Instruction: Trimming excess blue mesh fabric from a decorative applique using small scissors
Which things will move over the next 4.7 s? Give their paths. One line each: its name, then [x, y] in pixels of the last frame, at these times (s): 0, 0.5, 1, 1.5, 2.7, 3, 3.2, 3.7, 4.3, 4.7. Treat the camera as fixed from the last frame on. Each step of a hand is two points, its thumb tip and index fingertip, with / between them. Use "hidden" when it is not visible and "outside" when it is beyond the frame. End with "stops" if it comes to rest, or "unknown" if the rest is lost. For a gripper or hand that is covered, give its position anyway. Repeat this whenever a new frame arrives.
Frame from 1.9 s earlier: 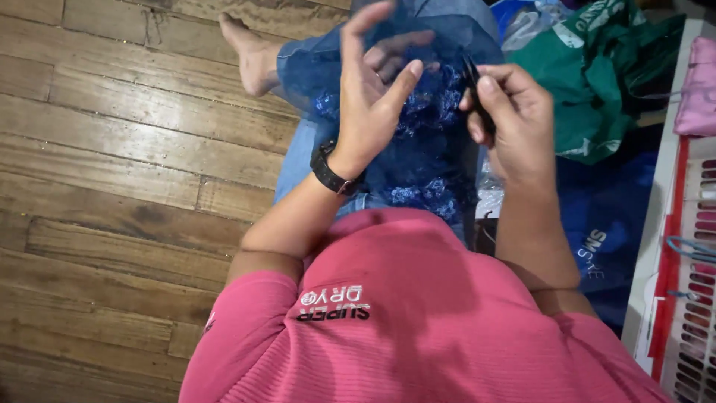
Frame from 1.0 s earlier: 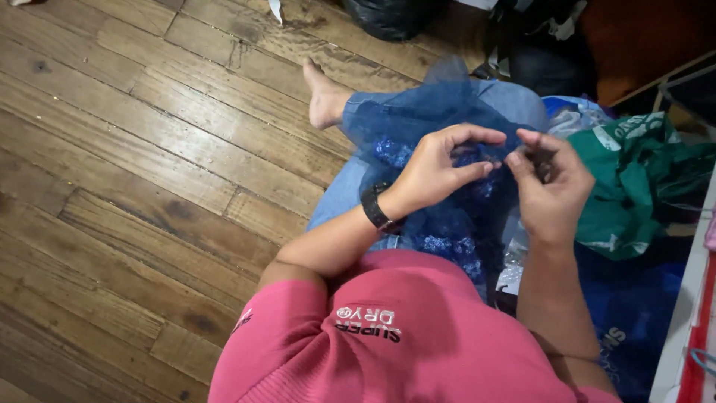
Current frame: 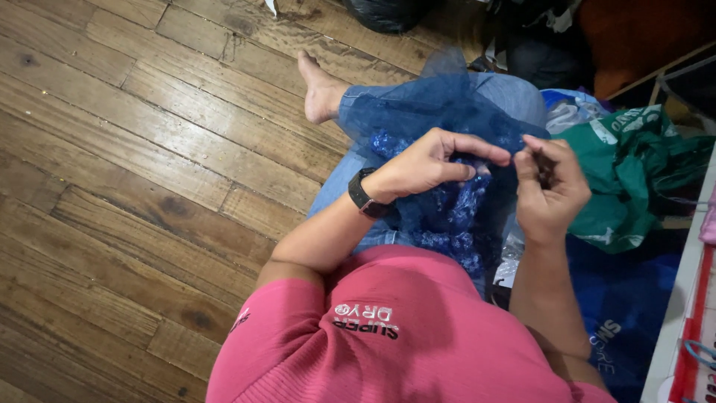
blue mesh fabric with sequin appliques: [450, 185] [448, 186] [448, 186] [447, 186] [473, 185] [473, 194] [472, 194] [468, 197] [465, 199] [463, 201]
small black thread snips: [544, 170] [532, 181] [514, 179] [527, 166] [572, 166] [528, 190] [531, 188] [516, 175] [517, 175] [532, 176]
left hand: [475, 174]/[506, 157] [468, 174]/[509, 142] [471, 172]/[509, 139] [474, 167]/[509, 129] [495, 166]/[508, 125] [496, 179]/[519, 132] [499, 179]/[522, 140] [500, 189]/[522, 140] [500, 191]/[522, 143] [495, 195]/[522, 151]
right hand: [525, 149]/[529, 138] [510, 163]/[514, 164] [487, 169]/[491, 155] [492, 160]/[505, 154] [563, 172]/[567, 152] [513, 187]/[507, 171] [516, 184]/[505, 172] [516, 173]/[503, 169] [510, 174]/[504, 174] [508, 179]/[505, 177]

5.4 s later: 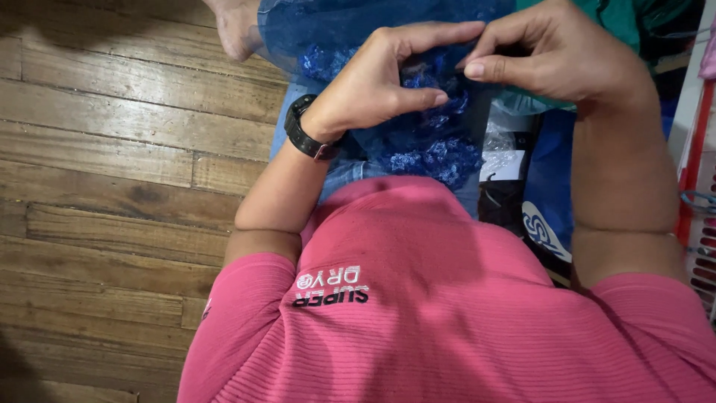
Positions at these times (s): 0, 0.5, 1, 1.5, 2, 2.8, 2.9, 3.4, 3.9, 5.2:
blue mesh fabric with sequin appliques: [414, 112] [416, 97] [426, 91] [432, 86] [432, 87] [435, 90] [435, 91] [425, 78] [383, 39] [398, 94]
small black thread snips: [498, 53] [499, 66] [493, 70] [487, 64] [483, 62] [502, 66] [505, 64] [510, 56] [506, 51] [514, 29]
left hand: [450, 102]/[476, 27] [432, 60]/[458, 21] [452, 57]/[463, 12] [456, 51]/outside [458, 48]/outside [463, 51]/[460, 2] [464, 52]/[464, 4] [467, 54]/[467, 2] [458, 49]/outside [442, 62]/[459, 29]
right hand: [467, 73]/[465, 73] [469, 61]/[472, 58] [472, 57]/[474, 55] [475, 55]/[476, 55] [474, 50]/[471, 56] [479, 40]/[481, 66] [479, 38]/[482, 63] [482, 31]/[494, 63] [480, 31]/[484, 43] [505, 19]/[501, 1]

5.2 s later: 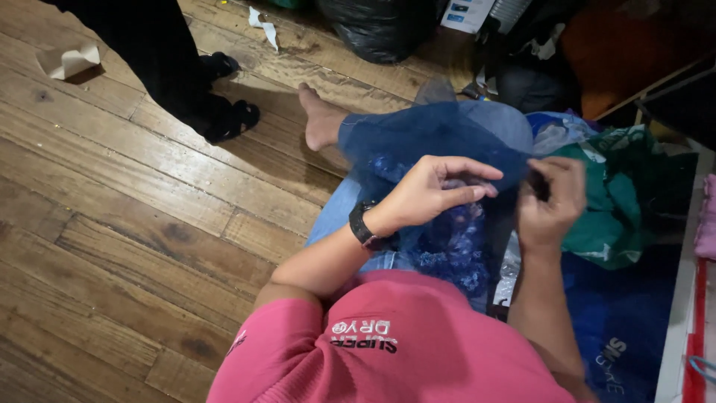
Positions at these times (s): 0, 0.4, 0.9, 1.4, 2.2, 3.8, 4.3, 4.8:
small black thread snips: [538, 185] [524, 175] [499, 209] [499, 198] [494, 212] [574, 142] [486, 148] [498, 163]
left hand: [485, 194]/[499, 176] [461, 185]/[475, 149] [471, 189]/[483, 155] [470, 187]/[482, 152] [467, 171]/[482, 143] [408, 159]/[434, 143] [398, 158]/[425, 133] [429, 168]/[438, 173]
right hand: [532, 176]/[530, 165] [518, 186]/[522, 155] [478, 194]/[477, 187] [479, 188]/[484, 183] [468, 212]/[477, 191] [536, 126]/[550, 143] [469, 173]/[453, 151] [475, 174]/[475, 141]

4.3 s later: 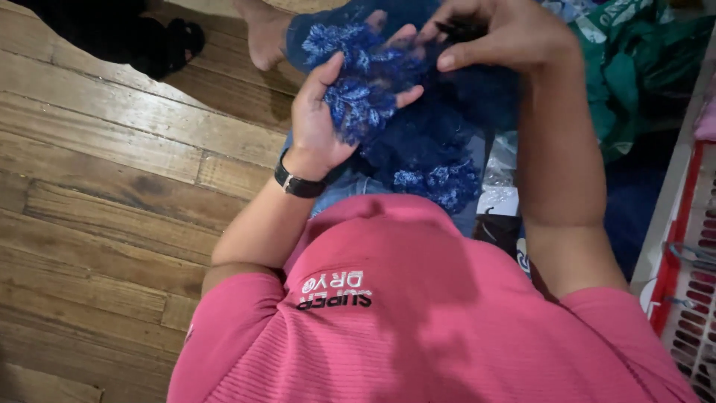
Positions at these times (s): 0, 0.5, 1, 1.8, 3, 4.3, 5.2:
blue mesh fabric with sequin appliques: [403, 106] [405, 102] [408, 100] [420, 97] [417, 90] [411, 98] [404, 96]
small black thread snips: [461, 27] [476, 45] [490, 37] [533, 83] [466, 88] [453, 66] [455, 62]
left hand: [343, 53]/[379, 15] [390, 65]/[402, 71] [406, 52]/[393, 53] [426, 54]/[431, 48] [424, 38]/[429, 39] [423, 52]/[422, 48] [416, 52]/[417, 49]
right hand: [441, 65]/[420, 37] [447, 66]/[446, 18] [443, 47]/outside [515, 77]/[525, 63] [453, 94]/[471, 60] [462, 60]/[458, 79] [450, 57]/[457, 74]

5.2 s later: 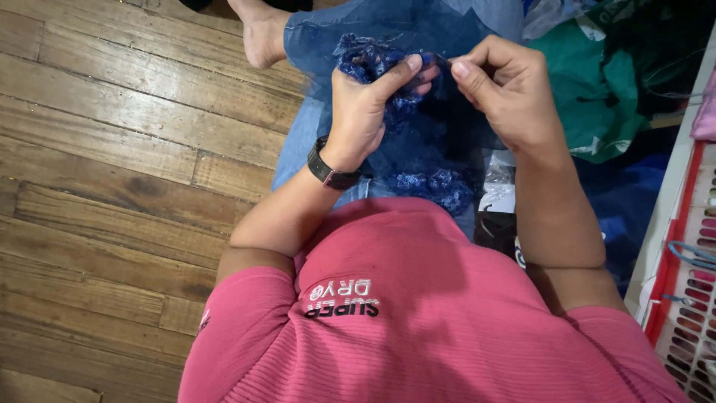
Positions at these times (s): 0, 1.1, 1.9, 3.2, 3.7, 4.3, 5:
small black thread snips: [459, 67] [458, 69] [457, 70] [447, 61] [451, 67] [448, 67] [438, 72]
left hand: [421, 59]/[422, 56] [423, 66]/[399, 72] [431, 72]/[384, 76] [408, 64]/[365, 61] [412, 72]/[364, 66] [412, 74]/[367, 62] [397, 66]/[359, 71]
right hand: [454, 63]/[460, 79] [452, 70]/[457, 82] [444, 62]/[461, 81] [442, 58]/[454, 75] [441, 66]/[454, 80] [437, 67]/[452, 81] [425, 68]/[436, 84]

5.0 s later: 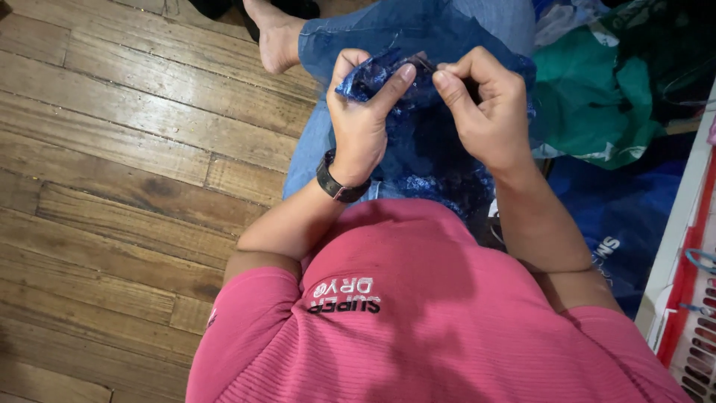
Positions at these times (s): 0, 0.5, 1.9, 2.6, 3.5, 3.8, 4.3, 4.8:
blue mesh fabric with sequin appliques: [414, 110] [410, 101] [417, 111] [420, 114] [420, 107] [419, 109] [419, 114] [400, 114]
small black thread snips: [450, 76] [481, 84] [471, 100] [468, 102] [458, 98] [459, 95] [494, 85] [447, 68]
left hand: [410, 70]/[373, 75] [393, 68]/[365, 9] [431, 86]/[436, 83] [434, 91]/[438, 84] [430, 86]/[436, 76] [430, 86]/[435, 77] [432, 90]/[441, 85] [400, 77]/[386, 60]
right hand: [438, 72]/[448, 88] [454, 65]/[459, 73] [455, 94]/[462, 96] [454, 100]/[457, 95] [452, 95]/[453, 97] [451, 92]/[453, 97] [468, 66]/[480, 87] [404, 81]/[413, 66]

